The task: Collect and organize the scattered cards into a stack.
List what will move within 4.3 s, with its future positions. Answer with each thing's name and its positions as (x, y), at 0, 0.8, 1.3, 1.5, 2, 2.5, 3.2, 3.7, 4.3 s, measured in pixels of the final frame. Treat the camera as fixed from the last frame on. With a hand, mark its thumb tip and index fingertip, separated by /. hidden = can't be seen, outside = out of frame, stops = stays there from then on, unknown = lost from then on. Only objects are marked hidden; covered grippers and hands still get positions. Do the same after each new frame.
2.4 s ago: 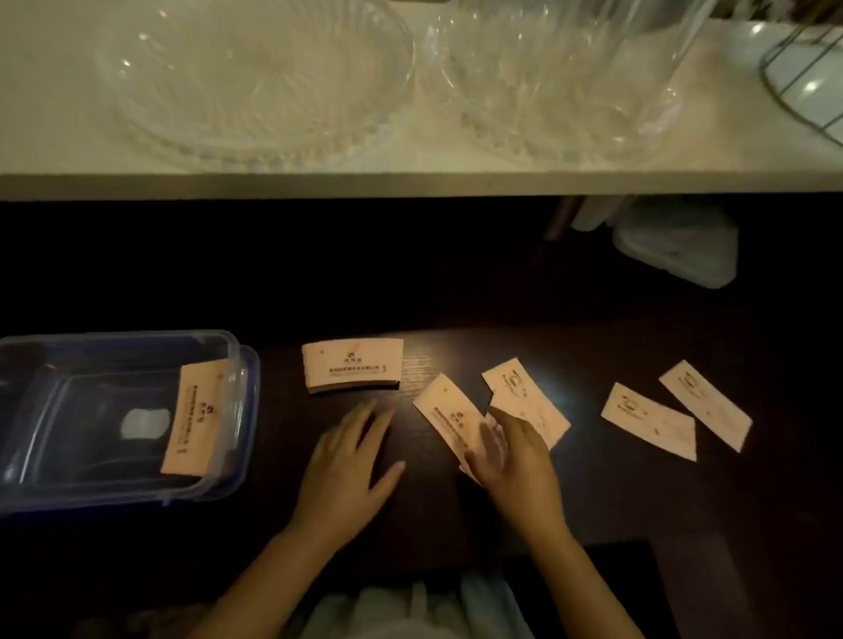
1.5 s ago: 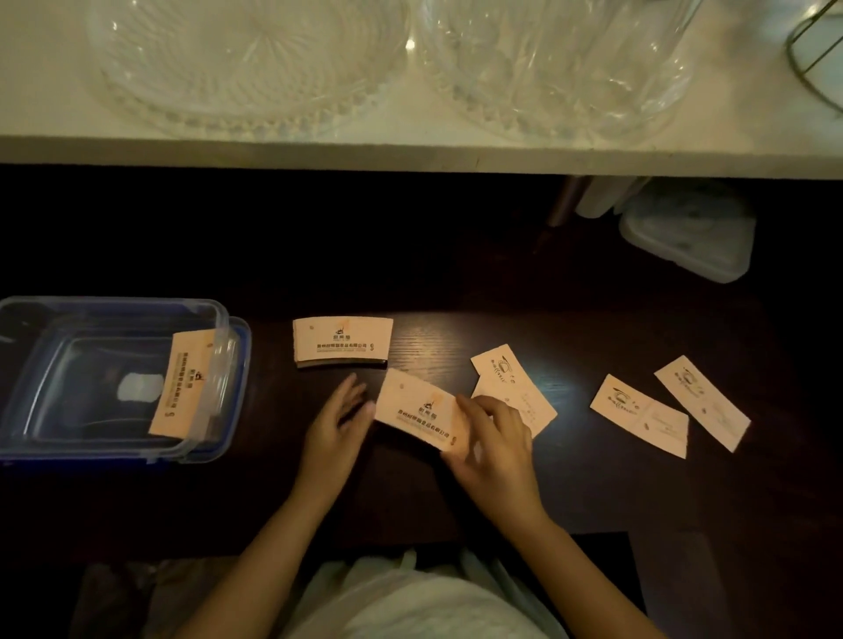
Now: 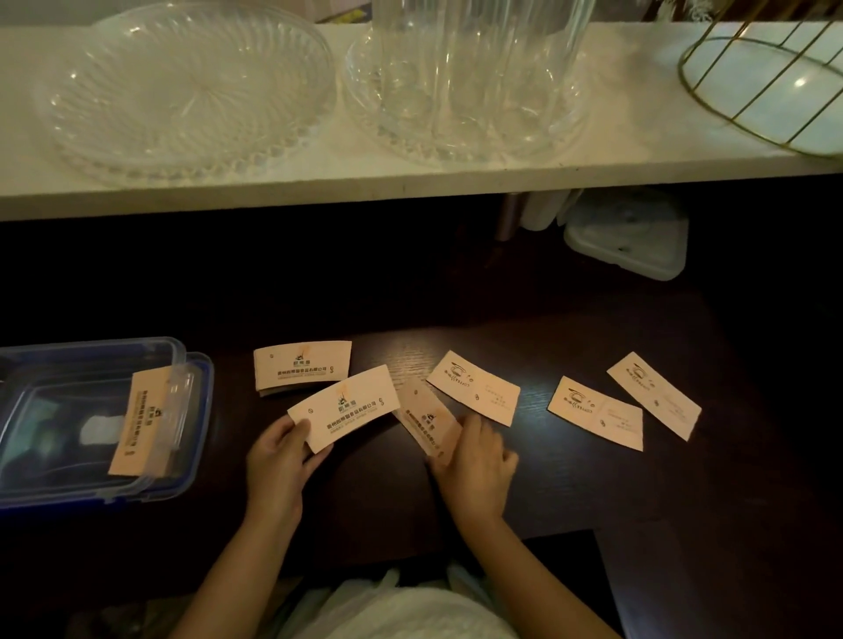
tan printed card: (429, 420) (403, 418) (375, 412) (388, 410) hidden hidden hidden hidden hidden
tan printed card: (474, 387) (474, 387) (468, 385) (497, 373) (488, 414) (450, 395) (469, 388) hidden hidden
tan printed card: (597, 412) (597, 412) (597, 412) (597, 412) (597, 412) (574, 411) (546, 387) (489, 395) (448, 393)
tan printed card: (655, 395) (655, 395) (655, 395) (655, 395) (655, 395) (655, 395) (655, 395) (655, 395) (642, 382)
left hand: (308, 419)/(312, 409) (362, 419)/(368, 403) (337, 426)/(338, 411) (354, 423)/(352, 409) (455, 413)/(460, 402) (427, 402)/(425, 391) (444, 392)/(442, 381) (479, 399)/(482, 385) (441, 406)/(441, 392)
right hand: (433, 452)/(458, 421) (431, 409)/(433, 356) (491, 415)/(485, 389) (535, 372)/(524, 369) (532, 394)/(526, 378) (594, 438)/(594, 398) (591, 387)/(586, 371) (558, 387)/(559, 351) (665, 413)/(665, 395)

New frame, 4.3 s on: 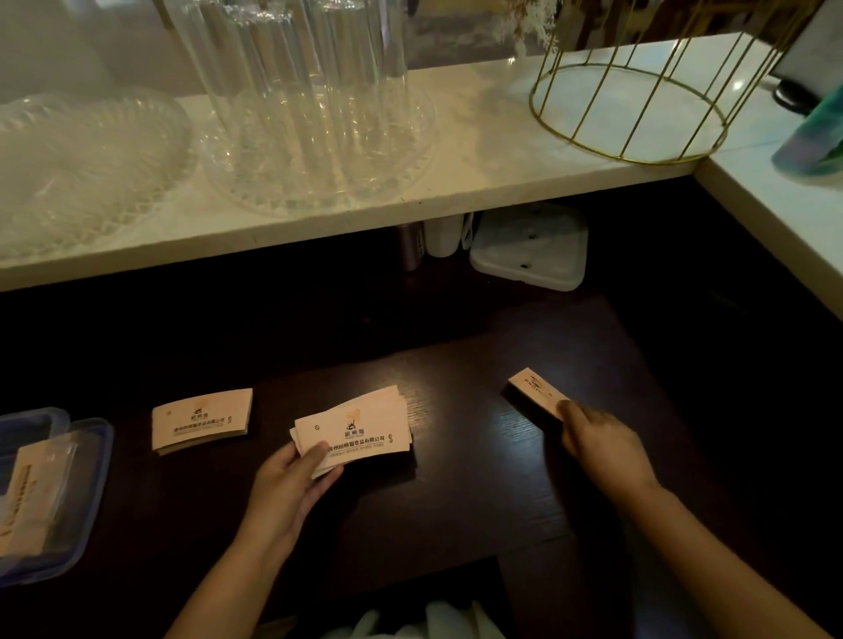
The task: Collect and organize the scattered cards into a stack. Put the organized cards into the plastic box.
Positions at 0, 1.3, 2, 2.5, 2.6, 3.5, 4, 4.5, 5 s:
stack of tan printed cards: (202, 419) (211, 419) (219, 429) (296, 450) (313, 454) (326, 440) (300, 408) (245, 438) (9, 491)
left hand: (324, 445)/(327, 431) (167, 419)/(168, 413) (184, 441)/(173, 412) (245, 446)/(251, 426) (270, 456)/(271, 437) (305, 468)/(293, 428) (293, 422)/(286, 400) (229, 444)/(226, 417) outside
right hand: (564, 424)/(566, 406) (230, 417)/(257, 397) (244, 435)/(255, 394) (339, 463)/(318, 407) (343, 469)/(336, 412) (350, 450)/(348, 405) (300, 434)/(313, 427) (246, 426)/(255, 419) (5, 480)/(36, 468)

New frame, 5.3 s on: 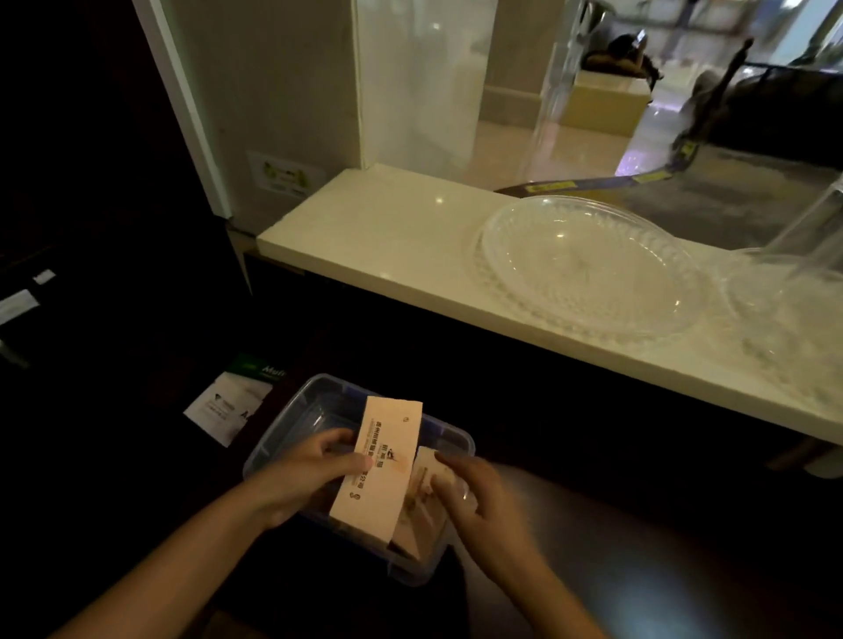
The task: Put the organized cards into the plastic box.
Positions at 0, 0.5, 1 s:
stack of tan printed cards: (378, 468) (362, 459) (378, 482)
left hand: (368, 467)/(366, 440) (361, 455)/(363, 438) (374, 478)/(376, 466)
right hand: (433, 476)/(433, 452) (411, 536)/(419, 495) (420, 543)/(424, 503)

